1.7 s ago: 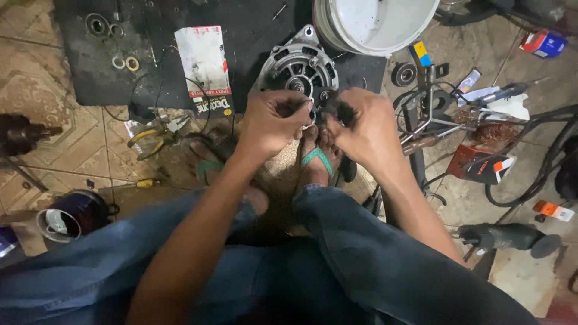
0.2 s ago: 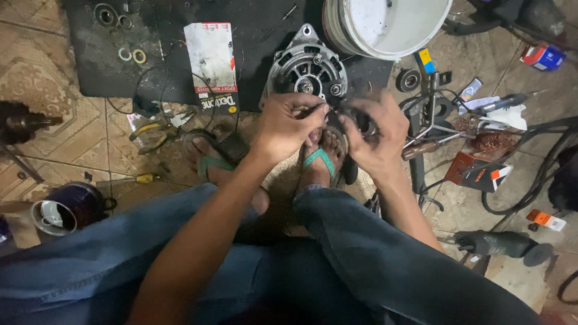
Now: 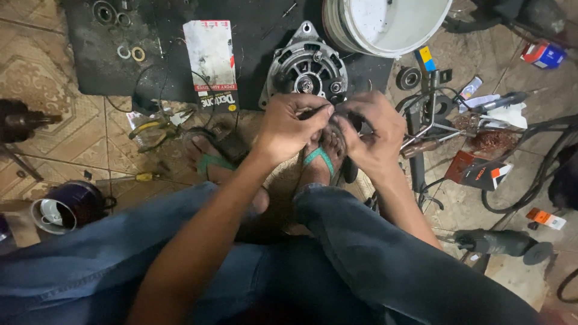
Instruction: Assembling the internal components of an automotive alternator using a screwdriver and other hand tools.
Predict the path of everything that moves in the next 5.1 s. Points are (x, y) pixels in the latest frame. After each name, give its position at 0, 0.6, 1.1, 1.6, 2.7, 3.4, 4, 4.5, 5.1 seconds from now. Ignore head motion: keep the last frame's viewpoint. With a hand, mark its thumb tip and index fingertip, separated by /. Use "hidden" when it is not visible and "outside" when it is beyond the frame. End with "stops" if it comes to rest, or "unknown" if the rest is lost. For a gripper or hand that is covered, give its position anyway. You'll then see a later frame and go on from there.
T-handle socket wrench: (20, 162) (20, 162) (20, 162) (20, 162) (20, 162) outside (113, 141) (545, 147) (451, 152)
silver alternator: (305, 72) (305, 72) (310, 78) (310, 79) (317, 84) (317, 84) (317, 84) (315, 80) (311, 77)
left hand: (328, 111)/(329, 111) (301, 93)/(313, 91) (303, 96)/(290, 57) (303, 97)/(289, 57) (92, 46)/(79, 42) (30, 139)/(21, 135) unknown
right hand: (334, 114)/(339, 107) (337, 105)/(343, 98) (340, 115)/(343, 98) (338, 112)/(348, 98) (330, 111)/(347, 103) (372, 115)/(383, 108) (348, 116)/(377, 13) (493, 125)/(547, 143) (419, 127)/(440, 112)

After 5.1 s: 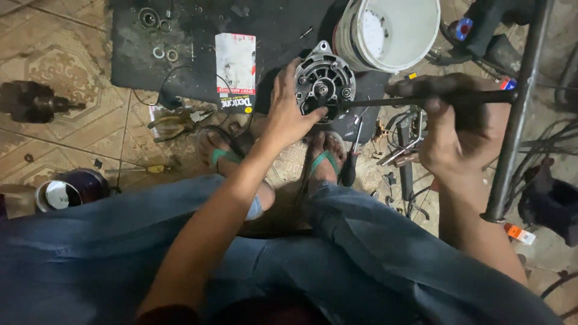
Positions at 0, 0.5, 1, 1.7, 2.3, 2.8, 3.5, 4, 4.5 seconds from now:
T-handle socket wrench: (470, 97) (416, 153) (435, 108) (430, 115) (430, 109) (430, 109) (429, 95) (433, 117) (435, 131)
left hand: (321, 111)/(296, 59) (324, 107)/(295, 57) (349, 107)/(323, 56) (350, 111)/(330, 59) (350, 112)/(330, 59) (352, 111)/(330, 59) (351, 108)/(329, 59) (353, 111)/(328, 61) (349, 116)/(331, 62)
right hand: (434, 99)/(453, 82) (390, 152)/(377, 129) (405, 112)/(426, 94) (397, 102)/(425, 91) (395, 90)/(413, 88) (395, 101)/(424, 88) (402, 109)/(432, 82) (414, 127)/(411, 112) (424, 148)/(442, 135)

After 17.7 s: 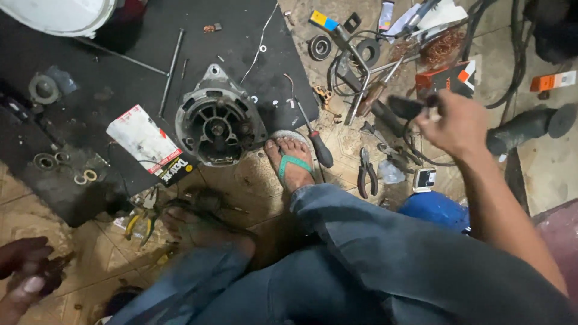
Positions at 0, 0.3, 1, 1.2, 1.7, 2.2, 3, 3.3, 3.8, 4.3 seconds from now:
black vented plastic cover: (406, 107) (367, 99) (254, 246) (258, 239) (254, 242) (221, 216) (227, 150) (223, 144) stops
left hand: (42, 276)/(35, 243) outside/(43, 289) (237, 245)/(229, 232) (238, 248)/(232, 237) (242, 246)/(239, 236) (215, 228)/(207, 217) (216, 173)/(200, 155) (252, 161)/(193, 145) stops
right hand: (425, 115)/(430, 106) (405, 100)/(397, 93) (322, 102)/(339, 84) (328, 101)/(344, 94) unknown

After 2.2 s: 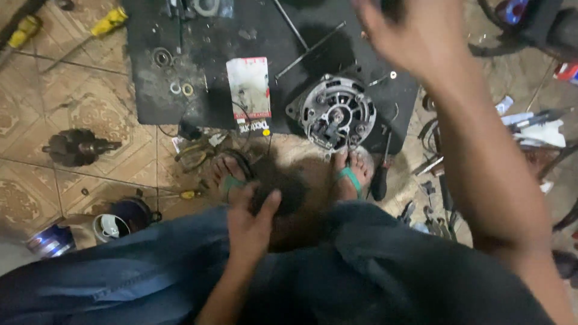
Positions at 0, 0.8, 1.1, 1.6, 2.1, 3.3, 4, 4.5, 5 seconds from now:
black vented plastic cover: (282, 190) (330, 139) (326, 132) stops
silver alternator: (336, 112) (336, 112) (336, 112) (336, 112) (326, 108) (322, 104) stops
left hand: (276, 197)/(266, 184) (311, 153)/(304, 131) (336, 160)/(304, 119) (337, 158)/(307, 120) (337, 158)/(307, 119) (341, 159)/(305, 125) (336, 159)/(304, 126) stops
right hand: (366, 35)/outside (345, 148)/(355, 155) (353, 151)/(360, 152) (373, 143)/(374, 137) (354, 142)/(361, 134) (341, 133)/(339, 125) (341, 132)/(346, 128) (338, 136)/(347, 133) (343, 136)/(352, 133)

